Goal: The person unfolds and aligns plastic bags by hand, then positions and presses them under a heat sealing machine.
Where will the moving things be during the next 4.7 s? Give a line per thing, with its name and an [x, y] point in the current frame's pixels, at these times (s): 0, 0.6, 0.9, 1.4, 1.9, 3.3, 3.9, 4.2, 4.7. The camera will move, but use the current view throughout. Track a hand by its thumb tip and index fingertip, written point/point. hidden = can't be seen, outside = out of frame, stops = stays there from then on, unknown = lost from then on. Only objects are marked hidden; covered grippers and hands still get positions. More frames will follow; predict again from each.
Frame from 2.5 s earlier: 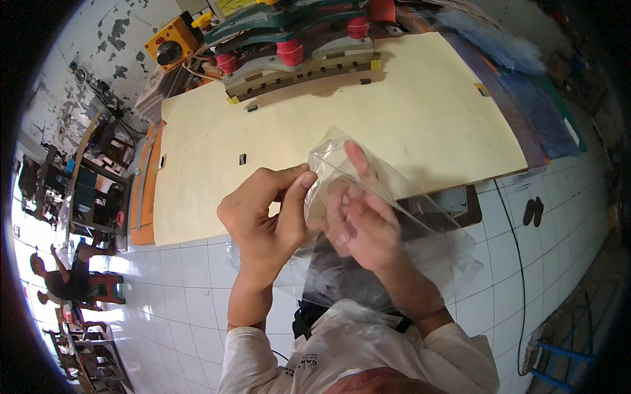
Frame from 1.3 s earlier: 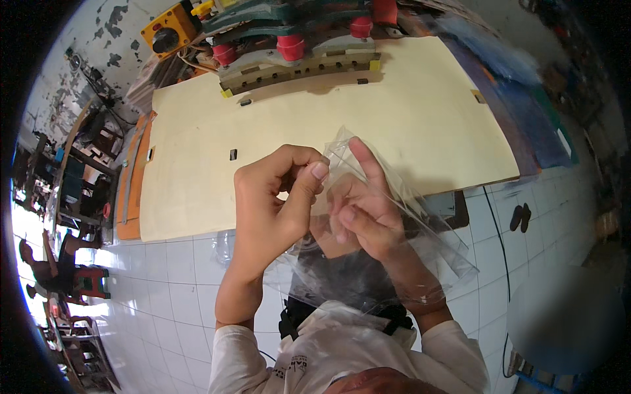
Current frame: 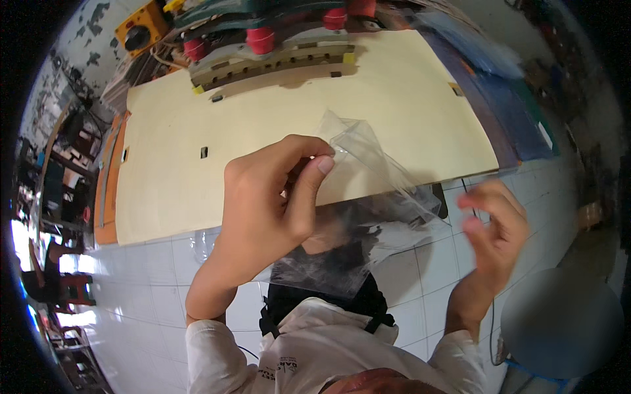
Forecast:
clear plastic bag: [350, 212] [323, 227] [319, 228] [322, 227] [333, 227] [319, 241] stops
left hand: [318, 162]/[317, 159] [299, 166]/[297, 140] [298, 167]/[298, 141] [306, 165]/[308, 136] [317, 182]/[310, 122] [288, 180]/[284, 170] [292, 173]/[291, 171] stops
right hand: [461, 217]/[464, 204] [335, 162]/[334, 156] [336, 158]/[336, 157] [338, 162]/[344, 156] [328, 156]/[326, 141] [308, 157]/[310, 160] [313, 161]/[319, 165] [318, 157]/[322, 164] [312, 169]/[308, 158]

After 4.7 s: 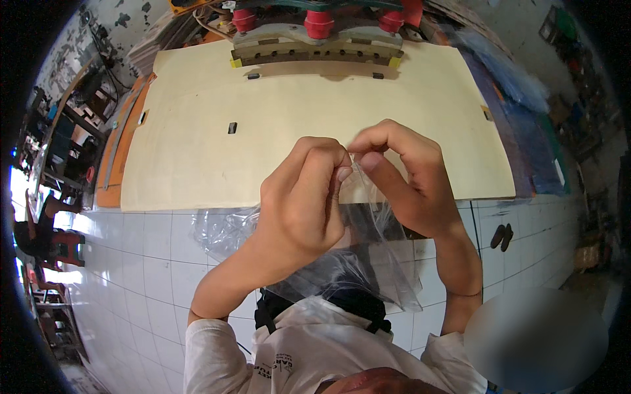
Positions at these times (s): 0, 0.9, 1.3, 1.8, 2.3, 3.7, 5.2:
clear plastic bag: [357, 239] [348, 236] [348, 237] [349, 239] [342, 238] [336, 245] [336, 242]
left hand: [335, 166]/[338, 164] [329, 167]/[328, 165] [324, 165]/[320, 165] [327, 165]/[325, 167] [327, 163]/[327, 160] [345, 177]/[347, 167] [338, 166]/[341, 164]
right hand: [359, 162]/[355, 151] [369, 178]/[350, 163] [364, 179]/[346, 174] [356, 184]/[351, 177] [342, 172]/[344, 159] [359, 157]/[357, 148] [358, 152]/[358, 147]

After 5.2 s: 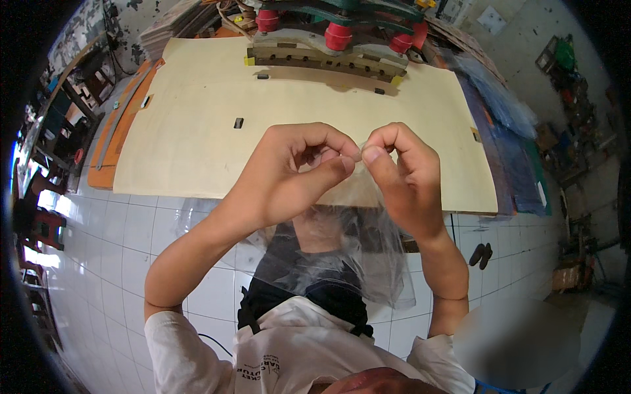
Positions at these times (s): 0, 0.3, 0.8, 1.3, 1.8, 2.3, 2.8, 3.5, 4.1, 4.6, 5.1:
clear plastic bag: [337, 236] [336, 229] [340, 243] [336, 252] [334, 262] [348, 263] [341, 277] [307, 322] [302, 278] [324, 197] [324, 168]
left hand: [345, 166]/[348, 165] [343, 160]/[343, 158] [349, 159]/[348, 160] [346, 159]/[347, 158] [352, 171]/[351, 160] [223, 219]/[228, 190] [230, 199]/[242, 183] [210, 279]/[227, 274] [176, 208]/[206, 206] [222, 96]/[223, 116] [259, 74]/[252, 89]
right hand: [365, 155]/[365, 152] [366, 161]/[363, 145] [366, 171]/[359, 153] [365, 159]/[358, 151] [372, 169]/[366, 164] [474, 170]/[458, 158] [509, 197]/[497, 192] [484, 279]/[464, 277] [476, 217]/[464, 222] [447, 134]/[436, 140] [400, 110]/[398, 110]

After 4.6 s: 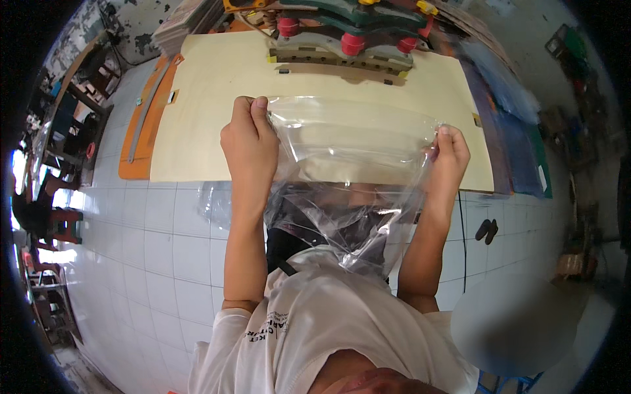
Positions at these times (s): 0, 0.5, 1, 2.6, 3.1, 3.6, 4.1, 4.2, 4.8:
clear plastic bag: [345, 177] [342, 150] [339, 151] [342, 158] [341, 141] [343, 134] [337, 137] stops
left hand: [261, 100]/[261, 115] [283, 71]/[276, 83] [286, 87]/[275, 89] unknown
right hand: [444, 127]/[435, 131] [407, 99]/[405, 99] [399, 110]/[401, 111] [397, 101]/[402, 101] [382, 110]/[395, 102] [382, 109]/[391, 98] stops

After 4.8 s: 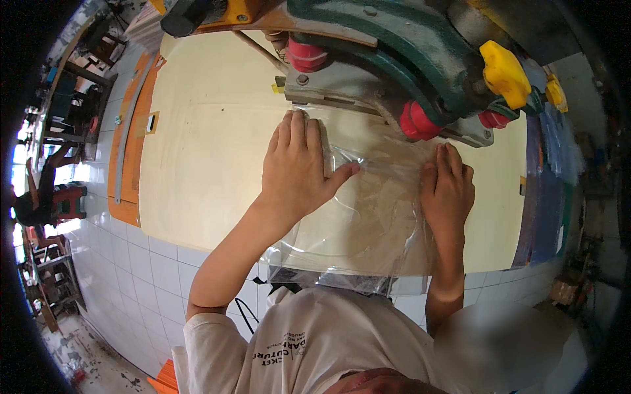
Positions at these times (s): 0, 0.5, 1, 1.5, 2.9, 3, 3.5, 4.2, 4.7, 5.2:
left hand: [352, 167]/[313, 121] [353, 164]/[313, 119] [355, 165]/[318, 123] [357, 161]/[319, 119] [336, 167]/[308, 120] [334, 166]/[306, 119] stops

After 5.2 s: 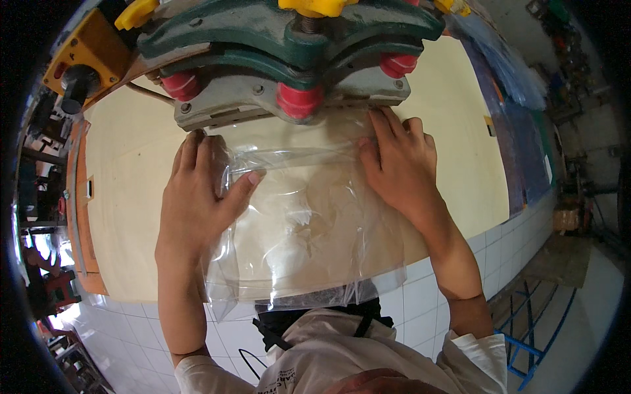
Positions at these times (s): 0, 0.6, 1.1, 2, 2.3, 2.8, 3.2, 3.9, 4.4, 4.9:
clear plastic bag: [302, 212] [289, 213] [290, 211] [288, 211] [288, 212] [301, 208] [300, 210] [300, 210] [297, 211] [294, 214]
left hand: [253, 176]/[209, 140] [257, 173]/[214, 145] [254, 171]/[213, 143] [252, 166]/[214, 146] [253, 165]/[213, 142] [248, 168]/[211, 138] [242, 167]/[209, 137] [241, 166]/[209, 137] [249, 170]/[209, 139] [248, 169]/[209, 142]

